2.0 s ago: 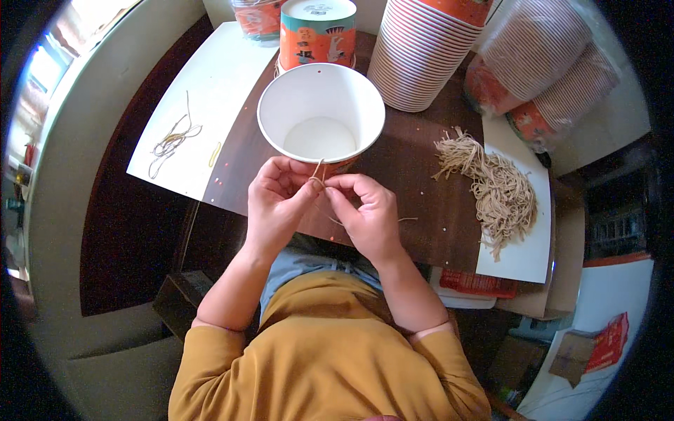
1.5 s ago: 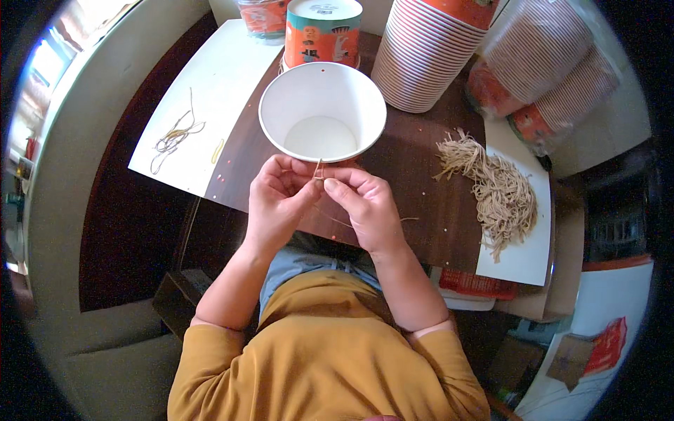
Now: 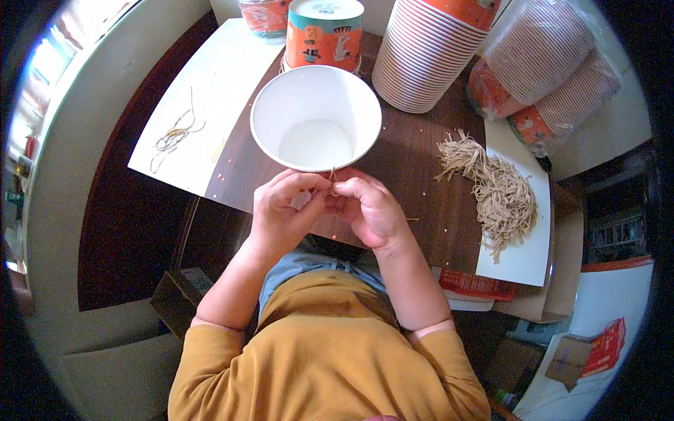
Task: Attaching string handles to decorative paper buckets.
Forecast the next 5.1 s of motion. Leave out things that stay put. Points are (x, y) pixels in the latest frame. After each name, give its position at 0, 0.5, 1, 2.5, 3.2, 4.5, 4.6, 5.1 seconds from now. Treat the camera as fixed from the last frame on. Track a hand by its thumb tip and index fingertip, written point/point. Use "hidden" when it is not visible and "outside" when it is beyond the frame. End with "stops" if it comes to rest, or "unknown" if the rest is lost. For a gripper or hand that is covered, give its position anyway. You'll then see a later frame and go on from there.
orange paper bucket: (316, 121) (317, 122) (315, 122) (317, 116) (319, 119) (319, 122) (322, 127) (348, 138)
piece of tan twine: (332, 186) (333, 189) (330, 187) (330, 182) (332, 179) (319, 209) (320, 210) (349, 218)
left hand: (319, 191)/(321, 182) (325, 196)/(327, 183) (318, 194)/(317, 187) (325, 193)/(320, 176) (316, 183)/(316, 181) (313, 218)/(310, 219) (313, 224)/(310, 224) (313, 247)/(317, 249)
right hand: (340, 183)/(321, 174) (341, 180)/(324, 175) (343, 177)/(332, 173) (335, 181)/(330, 188) (345, 171)/(343, 178) (328, 211)/(320, 192) (324, 207)/(322, 195) (386, 186)/(383, 177)

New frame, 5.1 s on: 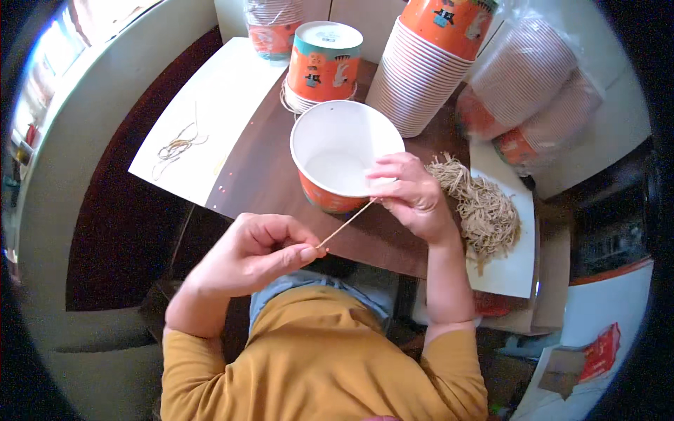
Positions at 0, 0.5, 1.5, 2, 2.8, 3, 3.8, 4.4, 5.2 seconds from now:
orange paper bucket: (343, 156) (350, 150) (358, 150) (345, 149) (343, 143) (345, 147) (348, 155) (372, 194) (374, 200)
piece of tan twine: (342, 226) (367, 213) (379, 216) (356, 193) (351, 191) (334, 206) (342, 168) (349, 158) (337, 175)
left hand: (311, 249)/(314, 252) (342, 234)/(334, 236) (339, 228)/(337, 230) (342, 200)/(338, 212) (339, 206)/(327, 224) (328, 197)/(330, 216) (335, 172)/(335, 175) (326, 172)/(323, 159) (328, 177)/(324, 172)
right hand: (375, 200)/(372, 192) (296, 384)/(239, 346) (407, 339)/(418, 228) (363, 207)/(352, 181) (334, 227)/(331, 154) (339, 215)/(329, 190) (340, 177)/(333, 160) (345, 155)/(347, 164) (344, 177)/(344, 172)

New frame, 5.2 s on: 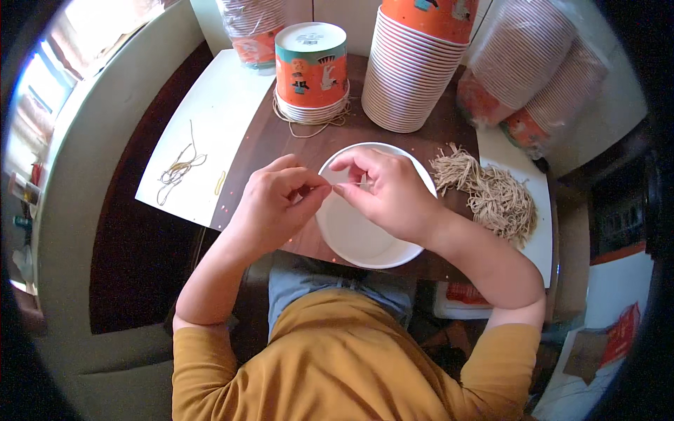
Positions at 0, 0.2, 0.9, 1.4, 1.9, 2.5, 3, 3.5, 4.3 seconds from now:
orange paper bucket: (374, 210) (374, 210) (369, 210) (371, 211) (371, 183) (352, 173) (351, 206) (350, 179) (330, 163)
piece of tan twine: (333, 187) (333, 188) (330, 177) (324, 177) (327, 184) (343, 211) (306, 188) (328, 204) (307, 206)
left hand: (323, 191)/(320, 186) (321, 193)/(317, 189) (305, 177)/(309, 167) (312, 182)/(319, 172) (313, 190)/(310, 185) (297, 184)/(306, 195) (325, 211)/(333, 207) (312, 206)/(324, 202) (308, 220)/(305, 214)
right hand: (340, 190)/(339, 184) (342, 189)/(340, 183) (337, 179)/(340, 181) (333, 178)/(336, 181) (334, 196)/(335, 174) (352, 224)/(356, 207) (303, 165)/(306, 155) (330, 216)/(331, 206) (331, 220)/(330, 215)

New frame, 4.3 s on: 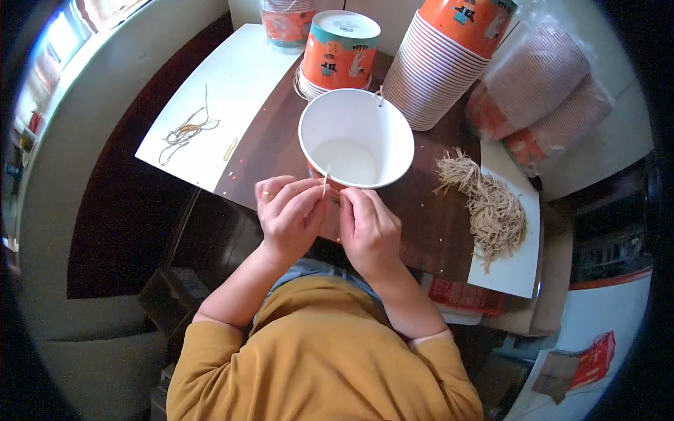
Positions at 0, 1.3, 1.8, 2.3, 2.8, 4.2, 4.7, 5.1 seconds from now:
orange paper bucket: (355, 142) (286, 131) (289, 132) (275, 134) (275, 135) (285, 157) (260, 49) (339, 9)
piece of tan twine: (326, 181) (282, 151) (286, 151) (272, 155) (263, 150) (254, 170) (308, 129) (346, 66)
left hand: (324, 195)/(324, 187) (287, 188)/(285, 179) (296, 194)/(296, 186) (291, 196)/(290, 191) (278, 192)/(277, 188) (254, 210)/(259, 216) (206, 78)/(219, 58) (327, 32)/outside
right hand: (347, 198)/(348, 192) (308, 180)/(298, 174) (312, 180)/(307, 180) (310, 178)/(299, 177) (306, 172)/(297, 175) (310, 140)/(323, 117) (348, 64)/(343, 17) (378, 11)/outside

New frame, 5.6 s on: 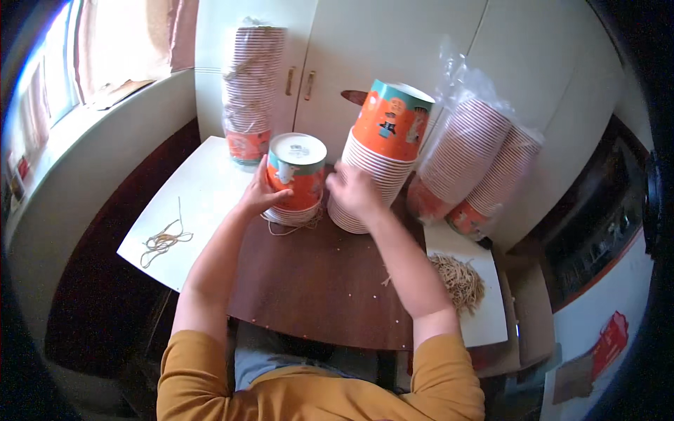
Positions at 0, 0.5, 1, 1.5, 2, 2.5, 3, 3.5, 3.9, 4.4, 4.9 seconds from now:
orange paper bucket: (393, 120) (398, 113) (421, 109) (315, 258) (311, 263) (317, 268) (317, 268) (317, 268) (317, 268) (325, 276) (341, 304)
piece of tan twine: hidden hidden hidden hidden (419, 257) (405, 221) (370, 242) (365, 259) (337, 258) (331, 241) (315, 285)
left hand: (290, 194)/(265, 155) (332, 259)/(329, 232) (310, 270)/(290, 227) (329, 311)/(330, 298) (322, 311)/(323, 298) (340, 249)/(345, 227) (348, 276)/(348, 254) (326, 275)/(319, 275) (332, 259)/(323, 265) (291, 245)/(293, 230) (298, 294)/(293, 266)
right hand: (331, 179)/(339, 170) (409, 90)/(419, 83) (478, 137)/(474, 130) (363, 281)/(354, 280) (418, 254)/(423, 257) (411, 220)/(409, 222) (377, 233)/(373, 236) (376, 255)/(372, 245) (332, 263)/(329, 246) (336, 241)/(337, 241) (321, 283)/(324, 285)

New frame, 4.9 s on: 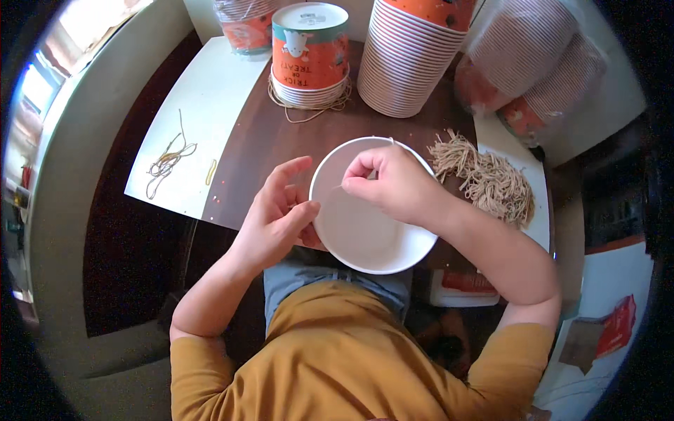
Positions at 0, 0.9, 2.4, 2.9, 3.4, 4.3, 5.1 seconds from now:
orange paper bucket: (374, 210) (374, 211) (355, 208) (366, 211) (393, 168) (304, 135) (272, 143)
piece of tan twine: (339, 187) (393, 149) (292, 153) (301, 184) (330, 192) (289, 195) (282, 198)
left hand: (316, 203)/(308, 165) (312, 185)/(321, 174) (283, 175)/(288, 181) (299, 186)/(295, 182) (329, 200)/(325, 192) (294, 207)/(290, 203) (280, 203)/(273, 200)
right hand: (346, 184)/(351, 187) (325, 179)/(326, 183) (296, 129)/(299, 118) (317, 195)/(326, 189) (349, 218)/(355, 214) (308, 207)/(309, 195) (303, 196)/(289, 195)

